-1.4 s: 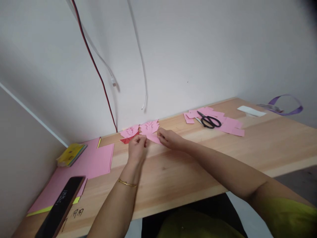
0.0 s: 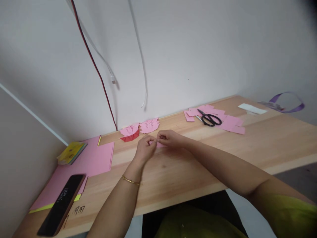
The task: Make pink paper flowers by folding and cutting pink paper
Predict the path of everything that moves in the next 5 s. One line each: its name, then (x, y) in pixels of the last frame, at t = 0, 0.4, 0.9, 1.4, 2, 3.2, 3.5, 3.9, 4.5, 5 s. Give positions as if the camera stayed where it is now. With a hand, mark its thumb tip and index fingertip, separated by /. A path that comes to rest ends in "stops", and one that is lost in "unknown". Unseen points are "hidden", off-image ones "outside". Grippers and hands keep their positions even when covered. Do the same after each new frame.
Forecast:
left hand: (154, 141)/(157, 143) (155, 144)/(157, 147) (155, 148)/(158, 147) (153, 150)/(161, 149) (156, 158)/(161, 148) unknown
right hand: (158, 140)/(160, 142) (158, 143)/(161, 145) (160, 144)/(160, 146) (163, 148)/(158, 146) (164, 146)/(159, 142) (163, 150)/(162, 145) (164, 149)/(160, 143) (160, 141)/(161, 143) (158, 139)/(158, 139) (159, 137)/(157, 132)

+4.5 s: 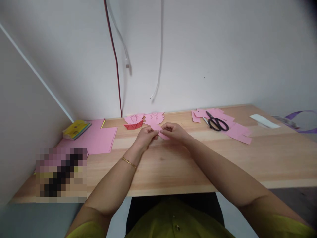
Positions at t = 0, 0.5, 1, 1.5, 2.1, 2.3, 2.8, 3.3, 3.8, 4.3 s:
small folded pink paper piece: (159, 132) (160, 130) (161, 131) (157, 125) stops
right hand: (160, 131)/(161, 132) (163, 130)/(161, 125) (161, 134)/(161, 133) (162, 126)/(162, 127) (162, 126)/(164, 126) (162, 126)/(164, 125) (162, 126)/(162, 125) (161, 127)/(161, 126) stops

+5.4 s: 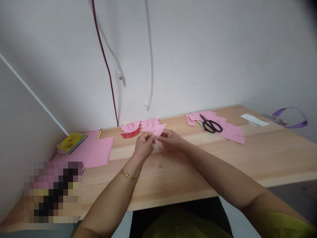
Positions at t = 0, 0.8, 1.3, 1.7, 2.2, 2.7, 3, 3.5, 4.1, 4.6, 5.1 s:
small folded pink paper piece: (158, 134) (158, 135) (159, 141) (158, 141) (157, 141) (157, 141) (158, 142) (159, 144) (158, 143) (159, 132) (160, 133)
right hand: (156, 138)/(155, 137) (156, 138)/(155, 137) (157, 138)/(158, 135) (158, 139)/(158, 137) (158, 140)/(158, 136) (158, 139)/(157, 135) (160, 132)/(158, 134) (158, 138)/(161, 141) (158, 136)/(164, 139) (159, 136)/(159, 131) (159, 136)/(159, 136)

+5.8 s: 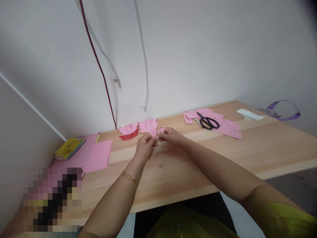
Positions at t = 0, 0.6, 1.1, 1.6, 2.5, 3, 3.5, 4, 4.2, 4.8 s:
right hand: (156, 134)/(158, 137) (158, 137)/(158, 136) (161, 132)/(159, 129) (161, 139)/(161, 138) (162, 140)/(162, 140) (158, 137)/(158, 137) (158, 136)/(160, 138) (158, 137)/(160, 139) (159, 137)/(161, 139) (157, 137)/(158, 139)

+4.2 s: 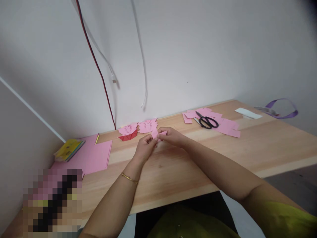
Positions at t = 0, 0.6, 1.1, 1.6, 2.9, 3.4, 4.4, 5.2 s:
left hand: (158, 138)/(156, 144) (159, 138)/(155, 144) (157, 138)/(154, 141) (154, 135)/(153, 141) (157, 139)/(156, 139) (157, 139)/(156, 139) (156, 142)/(159, 142) (154, 137)/(153, 138)
right hand: (158, 137)/(160, 139) (157, 137)/(158, 139) (158, 137)/(158, 139) (158, 137)/(160, 139) (157, 137)/(157, 136) (158, 138)/(157, 136) (160, 141)/(159, 140) (157, 139)/(154, 137)

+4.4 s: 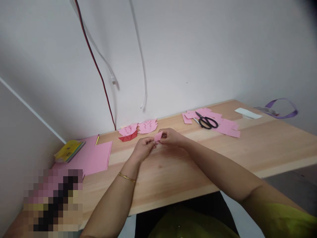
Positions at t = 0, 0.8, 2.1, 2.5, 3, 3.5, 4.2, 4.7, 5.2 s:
left hand: (156, 142)/(158, 142) (154, 138)/(153, 138) (158, 139)/(155, 142) (158, 139)/(155, 143) (160, 143)/(157, 147) (155, 137)/(153, 141) (157, 137)/(153, 143) stops
right hand: (160, 142)/(159, 141) (157, 139)/(154, 137) (156, 137)/(158, 138) (156, 138)/(157, 138) (156, 134)/(158, 141) (155, 138)/(156, 138) (155, 136)/(157, 140) (156, 133)/(158, 138) (156, 138)/(157, 139)

